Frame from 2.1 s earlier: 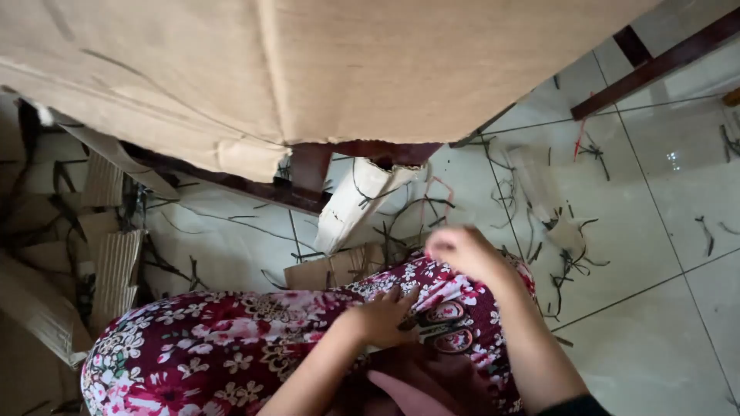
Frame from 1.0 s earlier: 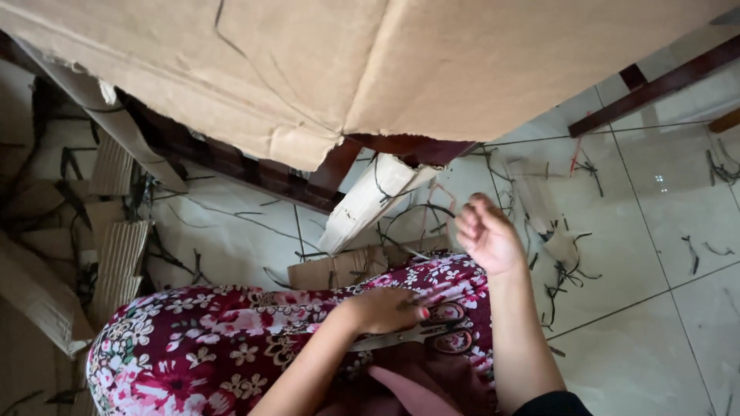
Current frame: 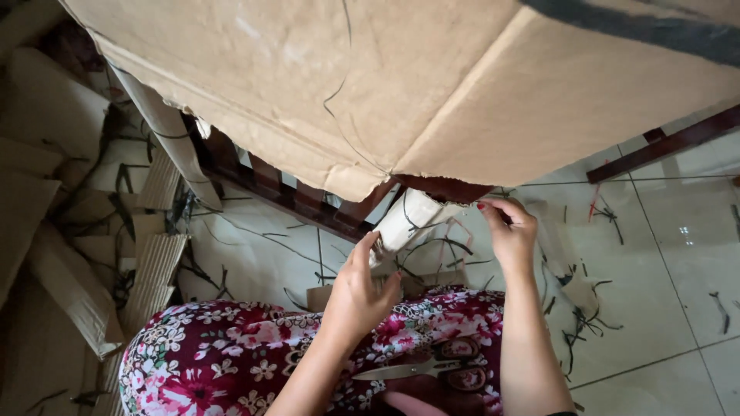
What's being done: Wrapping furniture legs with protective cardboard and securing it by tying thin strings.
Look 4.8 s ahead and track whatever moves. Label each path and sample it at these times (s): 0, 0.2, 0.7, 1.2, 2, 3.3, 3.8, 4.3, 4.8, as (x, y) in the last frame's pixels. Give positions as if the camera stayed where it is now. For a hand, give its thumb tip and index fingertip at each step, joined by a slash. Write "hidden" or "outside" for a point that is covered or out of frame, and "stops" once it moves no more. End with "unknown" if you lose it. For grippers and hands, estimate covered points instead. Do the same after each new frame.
thin black string: (434, 226) (427, 227) (395, 229) (364, 231) (406, 261) (395, 268) (397, 254) (390, 253) (391, 245)
left hand: (394, 279)/(374, 235) (383, 261)/(375, 231) (364, 247)/(371, 215) (359, 241)/(361, 232) (394, 263)/(413, 260) (399, 282)/(398, 276) (372, 261)/(369, 261) (367, 240)/(373, 249) (360, 230)/(365, 233)
right hand: (481, 203)/(483, 202) (470, 195)/(467, 191) (443, 196)/(434, 188) (434, 214)/(418, 207) (415, 269)/(413, 273) (405, 266)/(397, 274) (424, 254)/(420, 257) (405, 266)/(402, 279) (417, 251)/(406, 256)

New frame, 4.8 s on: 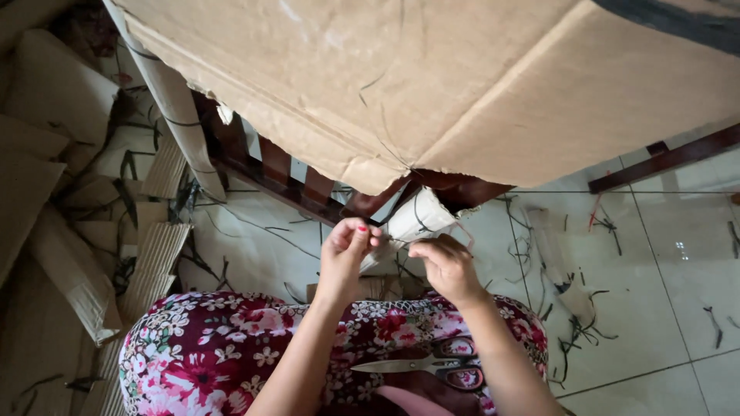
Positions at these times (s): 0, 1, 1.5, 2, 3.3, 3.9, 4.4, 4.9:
left hand: (363, 223)/(368, 227) (405, 241)/(398, 235) (402, 237)/(391, 238) (400, 238)/(388, 238) (392, 236)/(391, 238) (397, 247)/(379, 232) (385, 245)/(369, 235) (394, 257)/(382, 246)
right hand: (419, 246)/(408, 250) (408, 264)/(403, 266) (413, 241)/(416, 237) (413, 252)/(429, 236) (410, 240)/(416, 244) (405, 246)/(403, 245) (401, 254)/(399, 254) (412, 250)/(415, 243)

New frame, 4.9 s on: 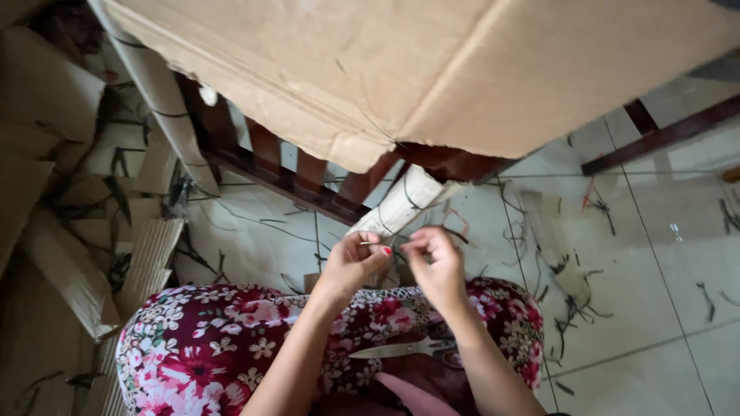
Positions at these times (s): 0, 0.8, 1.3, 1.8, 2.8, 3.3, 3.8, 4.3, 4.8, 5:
scissors with black and pink handles: (423, 347) (430, 340) (477, 295) (445, 275) (432, 373) (414, 369) stops
thin black string: hidden (446, 226) (446, 226) (446, 226) (447, 219) (413, 255) (436, 274) (434, 275) (434, 278) (434, 284)
left hand: (388, 251)/(376, 241) (397, 239)/(397, 237) (380, 225)/(399, 228) (387, 249)/(398, 264) (411, 365)/(417, 357) (401, 301)/(398, 294) (428, 295)/(428, 288) (427, 288)/(432, 284) (442, 290)/(442, 285) (435, 289)/(435, 281)
right hand: (407, 245)/(410, 238) (468, 348)/(459, 331) (501, 328)/(498, 303) (463, 303)/(458, 290) (423, 262)/(429, 259) (422, 267)/(428, 260) (422, 306)/(432, 302) (442, 293)/(444, 296) (442, 289)/(445, 286) (429, 307)/(422, 303)

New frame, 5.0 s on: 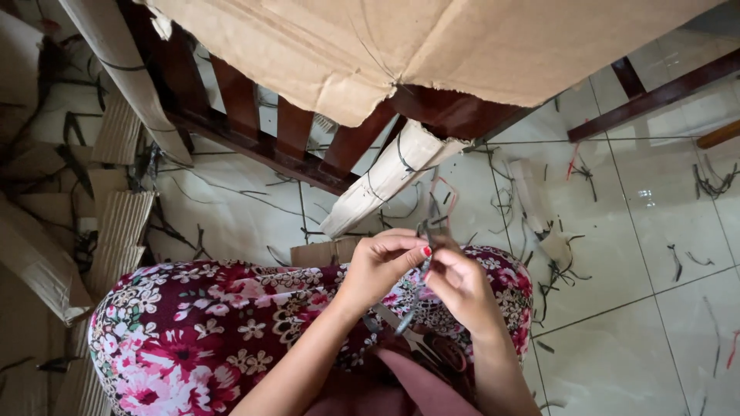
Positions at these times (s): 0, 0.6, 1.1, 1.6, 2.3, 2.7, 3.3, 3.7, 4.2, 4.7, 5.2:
thin black string: (430, 248) (458, 200) (415, 194) (399, 204) (394, 219) (367, 217) (326, 214) (360, 239) (366, 234) stops
split strand of black string: hidden (248, 199) (212, 223) stops
left hand: (430, 255)/(430, 247) (286, 241)/(274, 238) (364, 235)/(339, 205) (361, 225)/(326, 201) (324, 214)/(319, 201) (323, 215)/(314, 187) (316, 221)/(319, 218) (346, 250)/(348, 248) (366, 244)/(362, 246) (361, 231)/(366, 231) (361, 237)/(368, 232)
right hand: (423, 274)/(416, 270) (472, 222)/(470, 220) (424, 206)/(421, 203) (410, 195)/(405, 196) (405, 189)/(400, 189) (385, 193)/(381, 194) (383, 206)/(377, 203) (373, 233)/(364, 229) (367, 235)/(362, 234) (377, 246)/(372, 241) (367, 245)/(370, 243)

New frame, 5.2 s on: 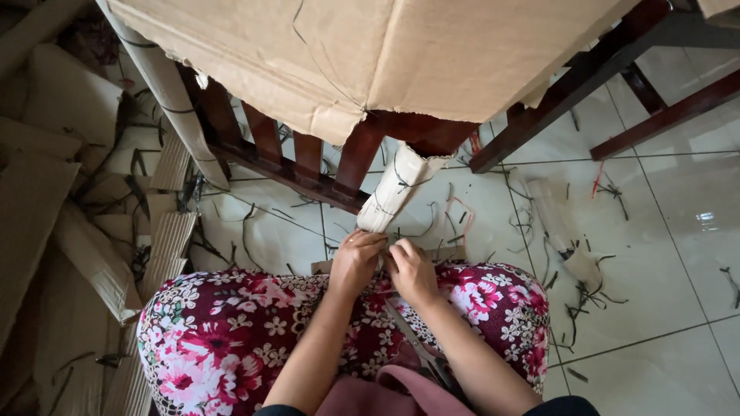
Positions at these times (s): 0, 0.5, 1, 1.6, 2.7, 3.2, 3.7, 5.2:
thin black string: (385, 247) (383, 242) (368, 237) (374, 243) (372, 231) (373, 231) (384, 240) (378, 234)
left hand: (381, 248)/(387, 243) (378, 244)/(382, 241) (360, 236)/(357, 227) (365, 256)/(370, 257) (349, 232)/(352, 237) (374, 233)/(366, 232) (376, 233)/(376, 234) (377, 238)/(378, 240)
right hand: (387, 256)/(390, 253) (387, 242)/(385, 241) (380, 240)/(372, 241) (385, 248)/(381, 247) (393, 227)/(395, 229) (398, 230)/(395, 230) (400, 240)/(400, 238) (380, 235)/(387, 236)

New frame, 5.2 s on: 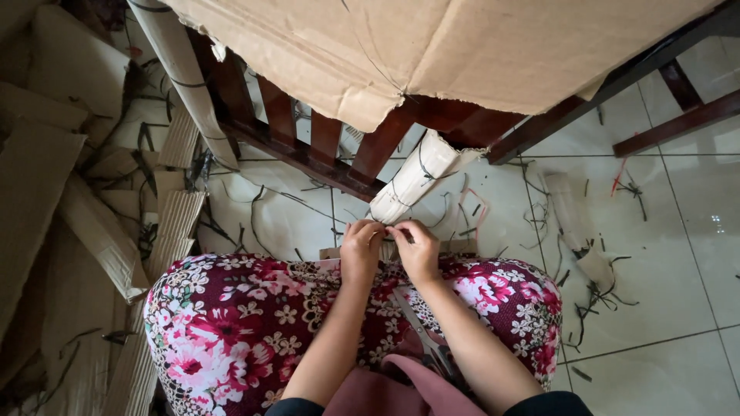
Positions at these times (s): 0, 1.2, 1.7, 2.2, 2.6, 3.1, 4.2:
left hand: (382, 231)/(383, 233) (383, 235)/(383, 233) (385, 236)/(383, 235) (379, 235)/(377, 235) (385, 236)/(368, 227) (368, 235)/(356, 233) (384, 243)/(385, 241)
right hand: (386, 228)/(393, 230) (388, 230)/(384, 227) (393, 237)/(383, 230) (394, 235)/(385, 232) (391, 238)/(383, 234) (398, 235)/(394, 234) (430, 268)/(428, 275)

